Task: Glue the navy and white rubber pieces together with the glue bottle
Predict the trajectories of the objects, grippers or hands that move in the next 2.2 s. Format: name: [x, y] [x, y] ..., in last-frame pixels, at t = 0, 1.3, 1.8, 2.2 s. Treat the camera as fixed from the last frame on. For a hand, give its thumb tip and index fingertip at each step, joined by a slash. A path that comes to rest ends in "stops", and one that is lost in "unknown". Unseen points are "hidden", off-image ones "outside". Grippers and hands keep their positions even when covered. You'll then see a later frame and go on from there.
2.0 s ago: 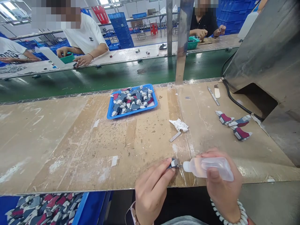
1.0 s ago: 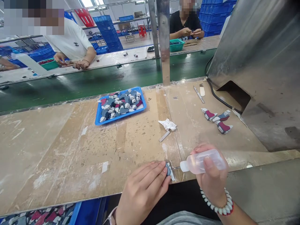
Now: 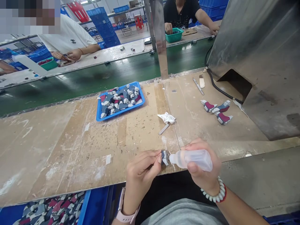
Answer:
translucent glue bottle: [192, 160] [199, 134] [198, 143] [198, 143]
navy and white rubber piece: [164, 157] [158, 163] [187, 211] outside
left hand: [160, 158]/[164, 165] [154, 170]/[157, 161] [175, 223]/[177, 196] outside/[187, 214]
right hand: [183, 166]/[186, 153] [190, 141]/[205, 123] [198, 213]/[167, 205] outside/[174, 219]

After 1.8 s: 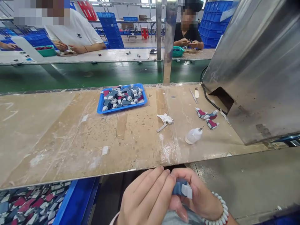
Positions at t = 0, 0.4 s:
navy and white rubber piece: [180, 189] [182, 199]
left hand: [171, 197]/[173, 178] [188, 221]/[182, 188]
right hand: [191, 187]/[163, 188] [194, 213]/[167, 200]

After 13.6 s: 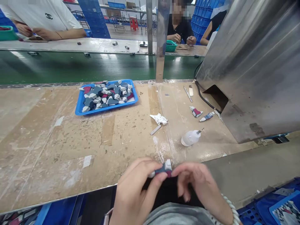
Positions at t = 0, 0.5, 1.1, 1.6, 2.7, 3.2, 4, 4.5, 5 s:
translucent glue bottle: [191, 137] [191, 140] [203, 136] [201, 154] [203, 155] [200, 152] [196, 154] [191, 158] [191, 157]
navy, white and maroon rubber piece: [163, 170] [157, 158] [156, 159] [157, 162] [157, 164] [160, 160] [159, 156] stops
left hand: [161, 172]/[163, 170] [152, 162]/[156, 160] [150, 166]/[157, 166] [150, 168]/[157, 169] [152, 173]/[159, 174] [154, 169]/[162, 163] [155, 160]/[158, 164] [154, 158]/[156, 165] [153, 154]/[156, 164]
right hand: [191, 162]/[178, 184] [183, 146]/[186, 136] [202, 137]/[198, 132] [199, 153]/[196, 148] [200, 157]/[198, 149] [194, 152]/[195, 147] [186, 157]/[191, 149] [178, 163]/[185, 151] [180, 163]/[184, 151]

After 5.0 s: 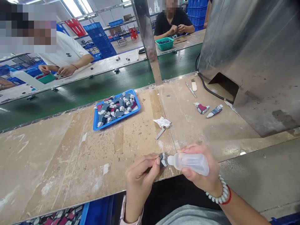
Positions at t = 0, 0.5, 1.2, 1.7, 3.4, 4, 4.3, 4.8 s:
translucent glue bottle: [189, 163] [196, 179] [199, 136] stops
navy, white and maroon rubber piece: [163, 159] [162, 160] [160, 160] [181, 216] [168, 219] [176, 218] [175, 216] [172, 193]
left hand: [157, 159]/[162, 168] [157, 161]/[161, 169] [155, 171]/[159, 163] outside/[174, 208] outside/[184, 216] outside/[191, 214] outside/[190, 211] [183, 208]/[183, 193]
right hand: [180, 170]/[185, 155] [186, 180]/[193, 165] [199, 143]/[213, 128] [196, 214]/outside unknown

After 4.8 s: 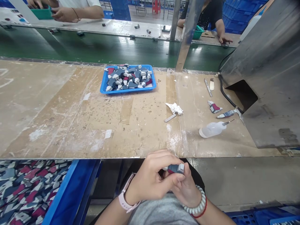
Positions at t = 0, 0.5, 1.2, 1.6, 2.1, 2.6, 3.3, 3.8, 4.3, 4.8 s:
navy, white and maroon rubber piece: [174, 169] [177, 163] stops
left hand: [189, 181]/[186, 171] [187, 168]/[184, 166] stops
right hand: [188, 163]/[174, 181] [189, 156]/[181, 184] stops

